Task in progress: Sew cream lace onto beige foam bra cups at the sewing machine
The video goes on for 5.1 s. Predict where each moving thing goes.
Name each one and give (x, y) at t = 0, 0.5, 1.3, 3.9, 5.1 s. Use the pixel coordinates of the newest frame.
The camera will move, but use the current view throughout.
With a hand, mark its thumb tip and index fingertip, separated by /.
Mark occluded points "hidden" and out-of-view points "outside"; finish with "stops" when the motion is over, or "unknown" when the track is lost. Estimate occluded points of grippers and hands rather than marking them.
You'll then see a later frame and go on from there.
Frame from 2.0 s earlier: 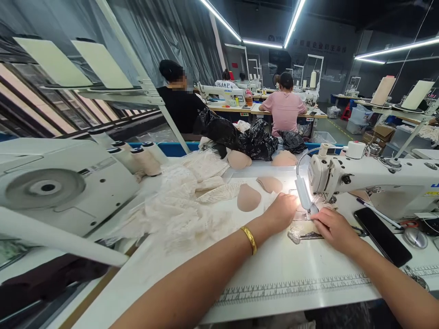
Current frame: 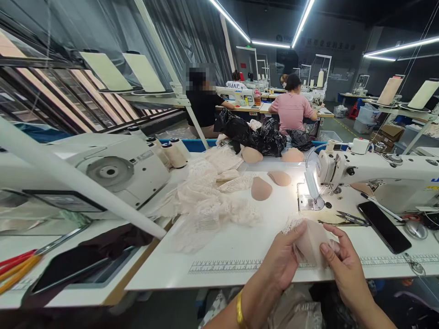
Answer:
beige foam bra cup with lace attached: (312, 241) (322, 243) (313, 219) (314, 210) (315, 210)
left hand: (307, 221)/(309, 224) (310, 257)/(316, 263) (297, 223)/(306, 232) (305, 213)/(305, 215) (299, 211)/(303, 215)
right hand: (323, 243)/(323, 225) (323, 226)/(314, 218) (324, 211)/(317, 216) (333, 207)/(324, 206) (326, 212)/(317, 206)

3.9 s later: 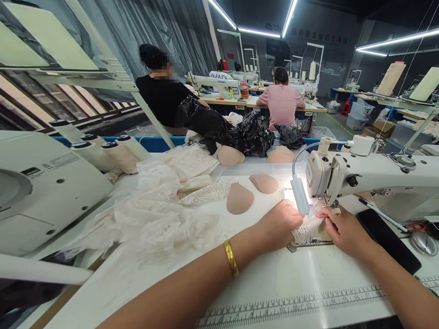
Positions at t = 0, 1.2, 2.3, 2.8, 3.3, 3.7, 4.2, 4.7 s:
beige foam bra cup with lace attached: (307, 224) (308, 224) (309, 224) (307, 221) (299, 207) hidden hidden hidden
cream lace piece: hidden hidden hidden hidden hidden hidden (259, 316) (267, 291)
left hand: (296, 229)/(296, 232) (289, 226)/(294, 232) (290, 225)/(294, 231) (293, 231)/(297, 238) (291, 222)/(298, 222) (250, 273)/(259, 248) (245, 268)/(249, 273) (270, 267)/(270, 244)
right hand: (329, 220)/(319, 218) (322, 224)/(310, 217) (325, 218)/(318, 214) (322, 230)/(312, 234) (320, 224)/(311, 224) (322, 228)/(314, 224) (276, 303)/(274, 267) (292, 271)/(289, 271)

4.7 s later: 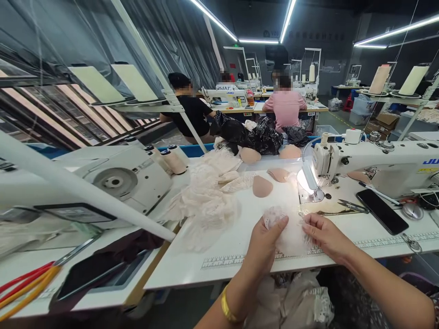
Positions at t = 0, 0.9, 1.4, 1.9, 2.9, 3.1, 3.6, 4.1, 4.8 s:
cream lace piece: (288, 233) (295, 233) (300, 235) (305, 236) (301, 245) (319, 262) (285, 213) (277, 210) (287, 194)
beige foam bra cup: (279, 175) (271, 175) (266, 175) (291, 218) (295, 254) (302, 245) (295, 207) (297, 209) (308, 207)
left hand: (289, 215)/(287, 209) (285, 178)/(284, 176) (271, 170)/(275, 166) (281, 226)/(277, 217) (311, 241)/(313, 205) (311, 245)/(304, 242) (281, 214)/(287, 200) (286, 186)/(287, 189) (305, 209)/(303, 217)
right hand: (304, 220)/(302, 226) (300, 209)/(302, 219) unknown

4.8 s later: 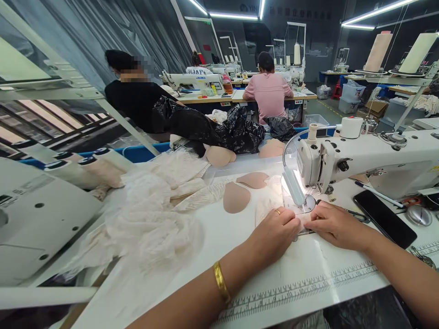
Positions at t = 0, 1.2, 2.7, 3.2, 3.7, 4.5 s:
cream lace piece: (271, 208) (278, 190) hidden hidden (246, 301) (294, 274)
beige foam bra cup: (299, 222) (292, 201) hidden hidden (269, 303) (304, 277)
left hand: (294, 227)/(293, 236) (301, 209)/(298, 217) unknown
right hand: (314, 225)/(307, 232) (315, 217)/(304, 219) unknown

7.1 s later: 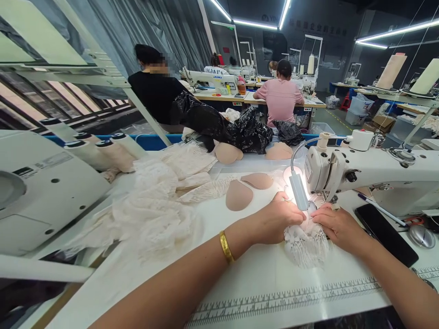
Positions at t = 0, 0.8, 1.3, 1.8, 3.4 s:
cream lace piece: (306, 241) (305, 232) (306, 223) (306, 222) (300, 208)
beige foam bra cup: (302, 212) (298, 201) (293, 197) stops
right hand: (323, 222)/(311, 227) (327, 214)/(317, 213) (319, 219)/(316, 225) (331, 222)/(322, 226) (322, 211)/(317, 212)

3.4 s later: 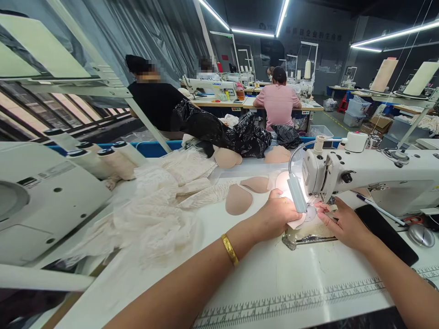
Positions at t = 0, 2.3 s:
cream lace piece: (299, 210) (288, 191)
right hand: (321, 213)/(317, 213) (316, 221)/(309, 220)

